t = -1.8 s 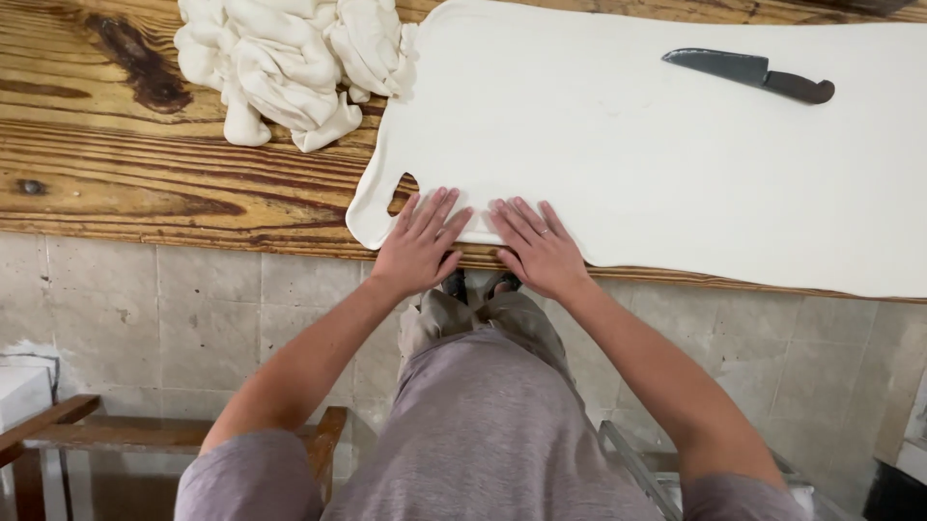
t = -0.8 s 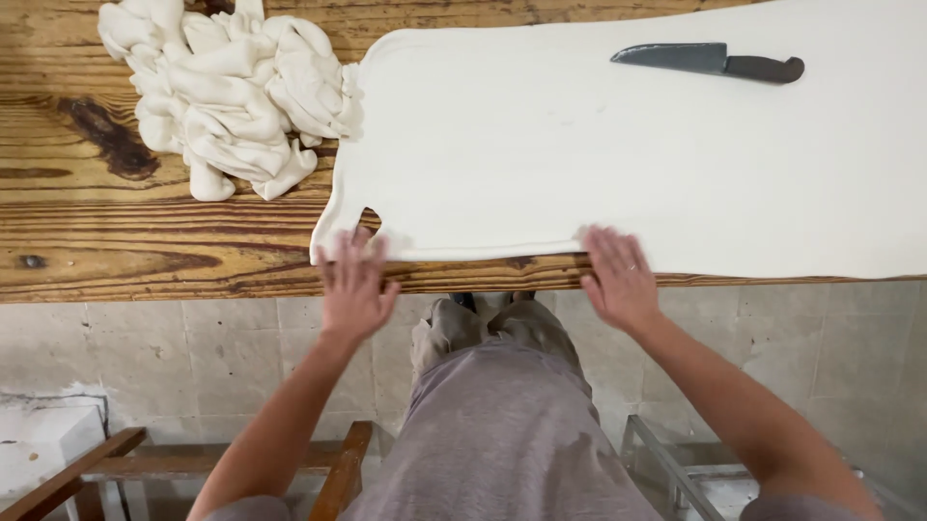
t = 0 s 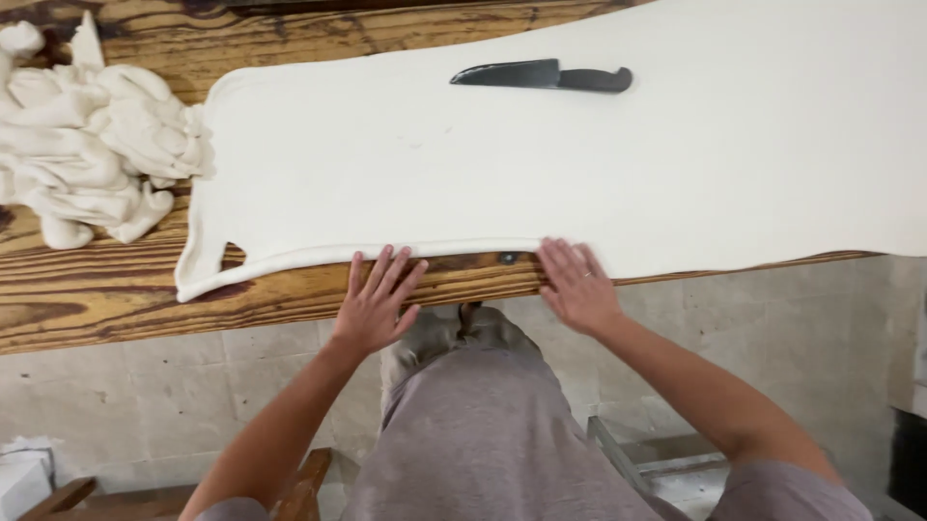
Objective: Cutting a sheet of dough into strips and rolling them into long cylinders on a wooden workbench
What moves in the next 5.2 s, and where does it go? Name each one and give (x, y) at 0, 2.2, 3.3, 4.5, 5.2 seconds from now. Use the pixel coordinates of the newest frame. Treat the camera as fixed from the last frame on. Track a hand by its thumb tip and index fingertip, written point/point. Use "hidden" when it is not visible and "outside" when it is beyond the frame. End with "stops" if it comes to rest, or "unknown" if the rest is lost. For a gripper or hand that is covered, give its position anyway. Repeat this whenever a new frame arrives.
large white dough sheet: (579, 152) (816, 112) (839, 129) outside outside
left hand: (421, 306)/(430, 265) (725, 262)/(739, 243) (885, 269)/(911, 230) outside outside
right hand: (541, 289)/(538, 249) (795, 263)/(783, 225) (873, 252)/(879, 212) outside outside

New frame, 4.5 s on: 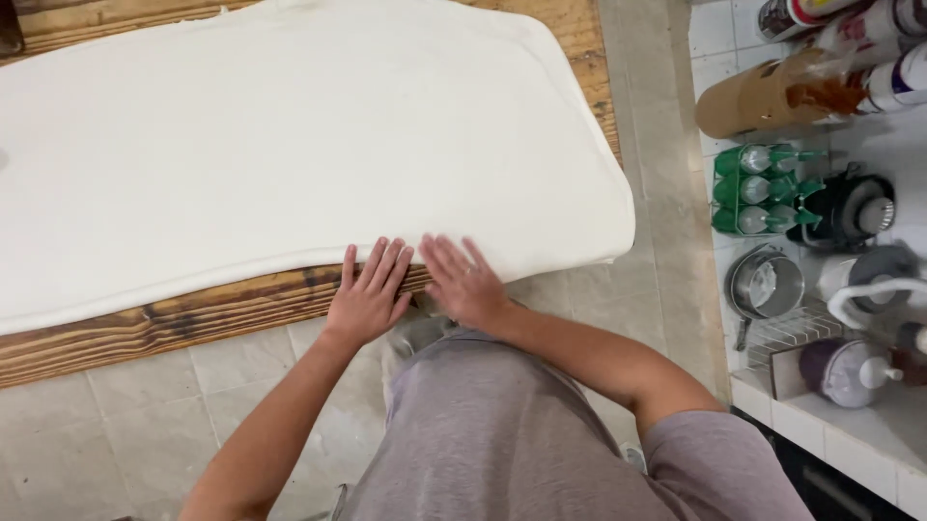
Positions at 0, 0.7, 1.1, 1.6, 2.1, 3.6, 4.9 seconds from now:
large white dough sheet: (304, 152) (327, 145) (324, 152) (318, 153) (338, 150) (313, 148) (159, 184)
left hand: (412, 293)/(413, 250) (468, 297)/(477, 258) (503, 288)/(510, 247) (521, 270)/(529, 229) (542, 277)/(552, 232) (476, 285)/(471, 242) outside
right hand: (421, 286)/(416, 246) (482, 294)/(485, 255) (512, 274)/(513, 234) (580, 208)/(613, 173) (600, 219)/(615, 184) (589, 249)/(584, 215) (286, 309)/(281, 268)

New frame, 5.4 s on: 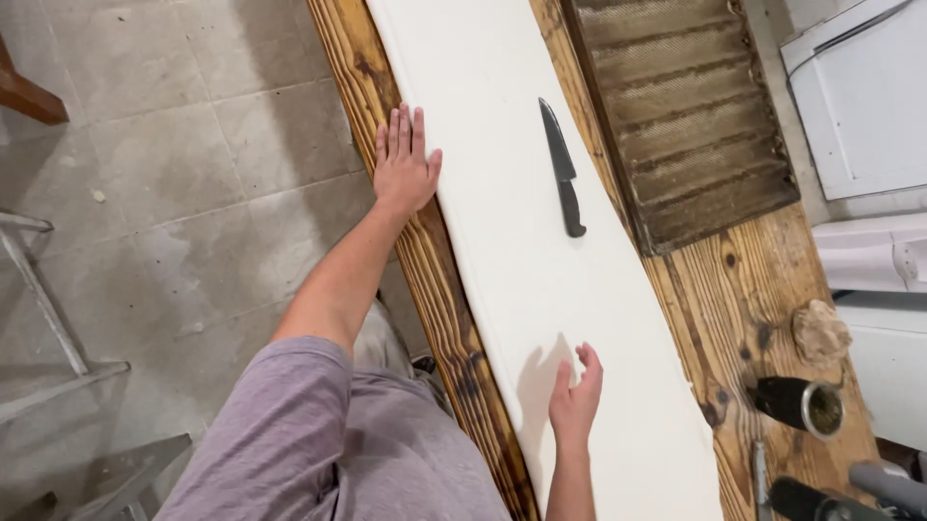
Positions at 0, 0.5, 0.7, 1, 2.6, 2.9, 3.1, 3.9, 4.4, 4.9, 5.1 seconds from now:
large white dough sheet: (543, 260) (487, 104) (478, 84) (476, 57) (537, 307) stops
black-handled kitchen knife: (563, 169) (564, 166) (571, 169) (589, 164) (418, 34) (434, 96) (458, 177) (559, 477) outside outside outside
left hand: (439, 150)/(417, 110) outside outside outside unknown
right hand: (568, 362)/(585, 346) (549, 169)/(564, 151) (555, 164)/(579, 157) (566, 166)/(576, 164) (428, 40)/outside (446, 99)/(435, 70) (488, 204)/(464, 161) outside/(576, 493) outside outside outside

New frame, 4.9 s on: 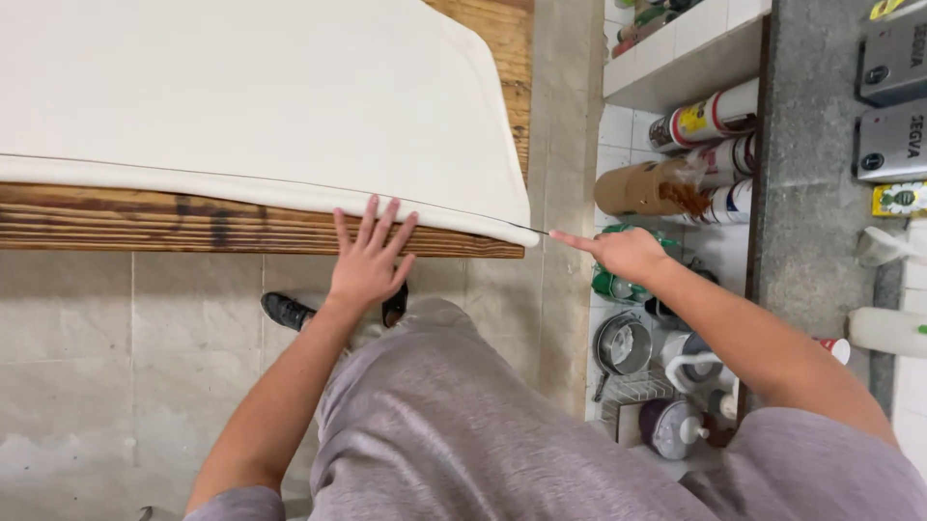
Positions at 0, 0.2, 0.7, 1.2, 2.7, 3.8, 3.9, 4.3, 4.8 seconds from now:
black-handled kitchen knife: (546, 233) (579, 238) (544, 294) (534, 222) (558, 230) (477, 234) (479, 224) (436, 214) (401, 195)
small dough scrap: hidden hidden hidden hidden (531, 226) hidden hidden (274, 337) outside
left hand: (415, 253)/(421, 213) (478, 272)/(497, 239) (389, 248)/(401, 211) (462, 263)/(480, 227) (501, 262)/(519, 225) unknown
right hand: (600, 249)/(556, 235) (621, 275)/(588, 243) (540, 316)/(554, 273) (531, 241)/(543, 201) (534, 236)/(553, 236) (477, 255)/(485, 231) (469, 249)/(471, 228) (427, 230)/(432, 233) (387, 212)/(394, 215)

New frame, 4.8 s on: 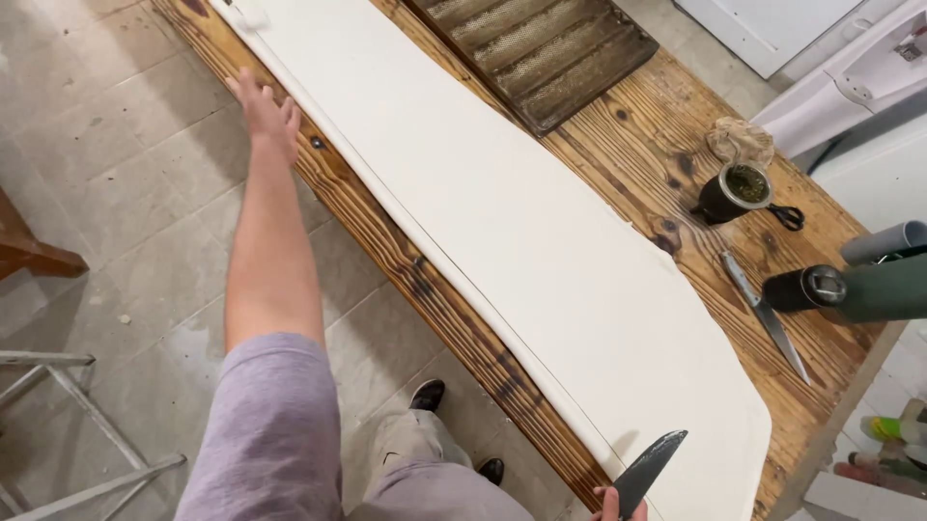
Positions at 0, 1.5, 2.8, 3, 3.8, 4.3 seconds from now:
black-handled kitchen knife: (634, 482) (649, 517) (485, 371) (474, 393) (763, 402) (764, 381)
short dough rope: hidden hidden (584, 413) (584, 413) (652, 437) (654, 438)
left hand: (256, 82)/(264, 91) (613, 460)/(608, 407) (420, 318)/(432, 321) (416, 317)/(428, 321) (532, 396)/(547, 384) (552, 414)/(579, 400)
right hand: (615, 484)/(614, 487) outside (467, 378)/(505, 351) (460, 400)/(495, 370) (755, 429)/(784, 412) (708, 476)/(732, 462)

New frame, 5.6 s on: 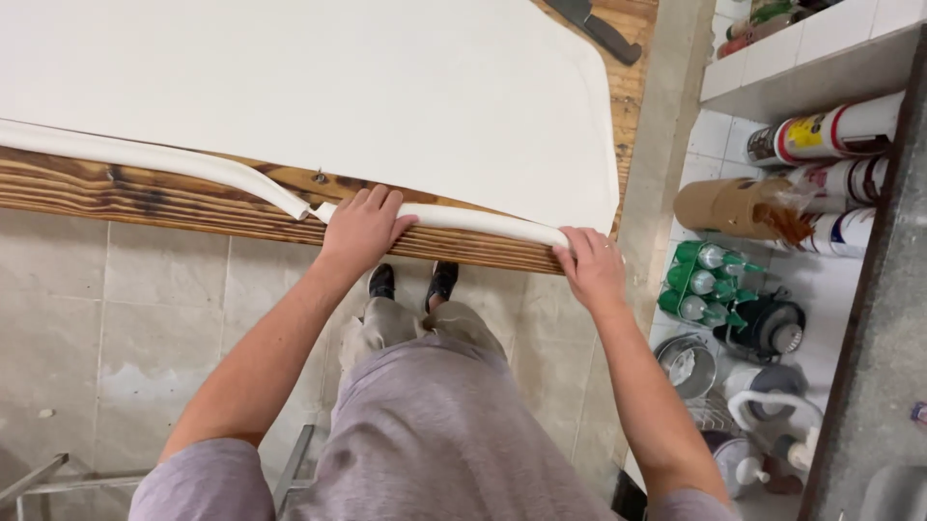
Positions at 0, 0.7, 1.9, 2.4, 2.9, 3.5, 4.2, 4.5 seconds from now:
short dough rope: (463, 219) (477, 224) (483, 225) (454, 238) (449, 227) (435, 230) (423, 211) (410, 230)
long dough rope: (152, 156) (152, 156) (152, 156) (152, 156) (118, 144) (78, 145) stops
left hand: (416, 218)/(395, 203) (453, 231)/(455, 209) (435, 237)/(437, 197) (346, 230)/(331, 189) (112, 100)/(68, 74) (347, 230)/(333, 210) (323, 234)/(312, 183) (321, 247)/(310, 200)
right hand: (556, 249)/(564, 232) (589, 261)/(590, 242) (558, 271)/(568, 240) (567, 273)/(575, 243) (565, 263)/(571, 239) (584, 265)/(597, 247) (525, 254)/(545, 222) (530, 262)/(540, 231)

